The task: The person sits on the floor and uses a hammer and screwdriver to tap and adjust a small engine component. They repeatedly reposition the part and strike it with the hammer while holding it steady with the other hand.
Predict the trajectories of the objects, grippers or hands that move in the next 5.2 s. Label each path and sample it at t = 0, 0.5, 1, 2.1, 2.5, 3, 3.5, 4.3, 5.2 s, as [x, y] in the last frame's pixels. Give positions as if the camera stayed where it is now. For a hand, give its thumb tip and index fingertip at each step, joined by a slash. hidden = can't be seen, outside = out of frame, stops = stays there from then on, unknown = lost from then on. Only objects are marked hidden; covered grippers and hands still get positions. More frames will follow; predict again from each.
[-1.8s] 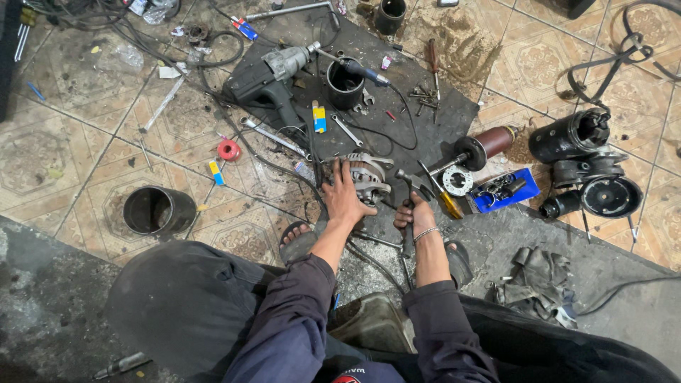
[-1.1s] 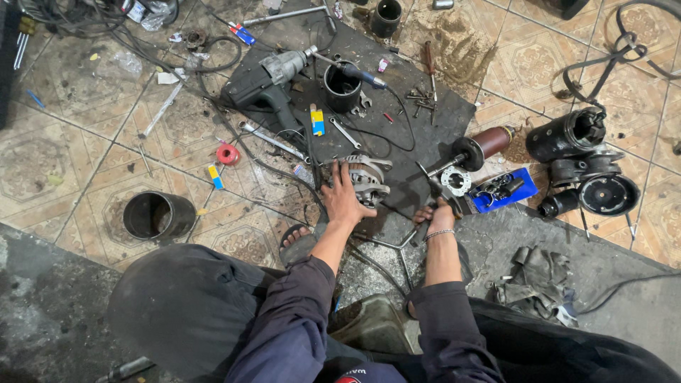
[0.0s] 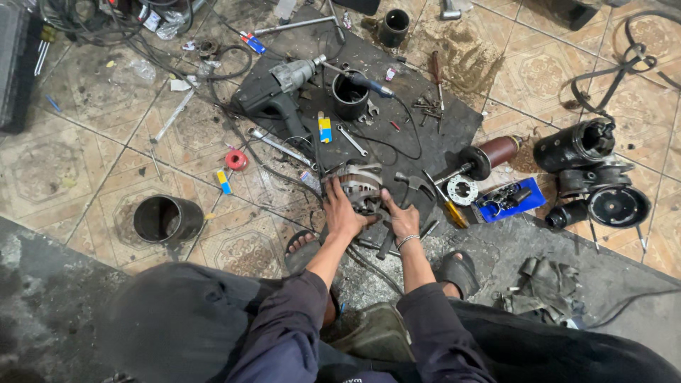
silver alternator: [360, 188] [358, 198] [365, 216] [368, 197] [373, 196] [373, 193] [377, 188] [379, 174] [373, 177]
claw hammer: [398, 213] [399, 212] [403, 223] [415, 206] [464, 241] [457, 252] [452, 249] [433, 265] [428, 263]
left hand: [377, 219]/[332, 175] [354, 199]/[332, 184] [364, 207]/[347, 204] [373, 198]/[361, 182] [378, 201]/[364, 180] [378, 197]/[362, 178] [381, 188]/[368, 172] [390, 151]/[340, 162] [385, 157]/[338, 160]
right hand: [382, 195]/[391, 201] [384, 208]/[387, 201] [380, 225]/[386, 218] [394, 210]/[400, 203] [478, 225]/[460, 237] [465, 228]/[452, 241] [452, 228]/[443, 245] [429, 245]/[424, 260] [422, 243]/[416, 257]

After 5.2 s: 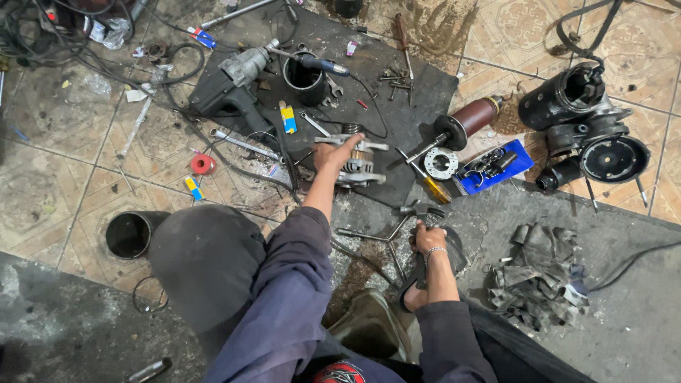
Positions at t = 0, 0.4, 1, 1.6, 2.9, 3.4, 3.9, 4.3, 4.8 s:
silver alternator: [354, 159] [349, 162] [345, 180] [354, 196] [356, 214] [350, 212] [348, 201] stops
claw hammer: [421, 240] [425, 236] [421, 230] [417, 222] stops
left hand: [362, 136]/[318, 146] [355, 144]/[324, 139] [345, 198]/[331, 166] [349, 222]/[339, 184] [338, 172]/[325, 169] [333, 157]/[326, 154] [340, 171]/[335, 164] [342, 180]/[342, 166] [352, 185]/[345, 167]
right hand: [417, 219]/[413, 234] [420, 213]/[416, 227] [396, 177]/[403, 185] [368, 177]/[384, 183] [365, 205]/[382, 197] [358, 200]/[373, 194] [357, 188]/[373, 184] stops

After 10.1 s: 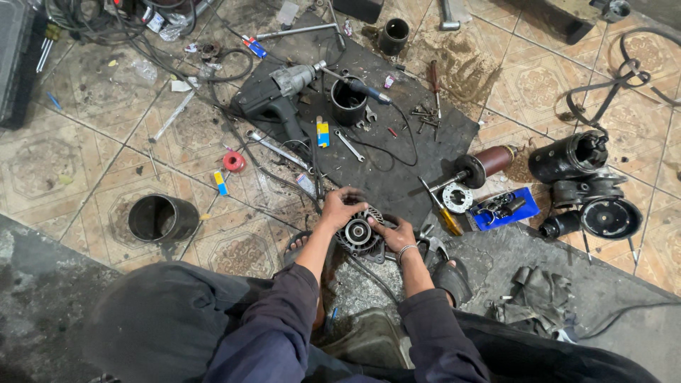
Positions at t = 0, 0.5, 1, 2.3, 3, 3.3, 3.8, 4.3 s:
silver alternator: [361, 232] [359, 230] [357, 231] [355, 226] [357, 214] stops
left hand: [367, 206]/[364, 193] [365, 206]/[362, 192] [332, 183]/[327, 174] [324, 210]/[317, 207] [326, 195]/[321, 190] [327, 197]/[320, 192] [329, 198]/[323, 192] [338, 212]/[330, 202]
right hand: [371, 220]/[381, 218] [370, 220]/[382, 217] [370, 222]/[381, 219] [369, 217]/[382, 213] [368, 201]/[382, 200] stops

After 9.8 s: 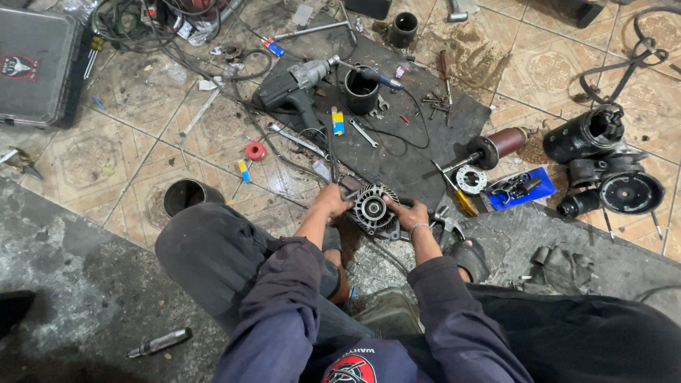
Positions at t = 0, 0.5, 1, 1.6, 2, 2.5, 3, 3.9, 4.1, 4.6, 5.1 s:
silver alternator: [372, 209] [372, 218] [385, 230] [387, 231] [387, 236] [385, 236] [382, 233] [381, 221] [381, 222] [381, 224] [373, 215]
flat reddish-brown block: [351, 183] [351, 183] [351, 183] [351, 183] [351, 183] [351, 183] [351, 183] [370, 179] [379, 159] stops
left hand: [354, 206]/[343, 204] [340, 179]/[324, 172] [350, 186]/[338, 181] [330, 180]/[326, 173] [327, 167]/[319, 170] [338, 168]/[332, 161] [350, 155]/[349, 155] [370, 168]/[361, 166] [364, 168]/[357, 163] [351, 193]/[343, 186] [374, 160]/[362, 154]
right hand: [386, 198]/[401, 203] [385, 205]/[401, 207] [398, 218]/[410, 218] [400, 218]/[409, 218] [402, 223]/[408, 220] [399, 224]/[407, 220] [397, 222]/[406, 219] [394, 209]/[402, 208] [394, 210]/[402, 209] [395, 212]/[406, 212] [387, 202]/[398, 202]

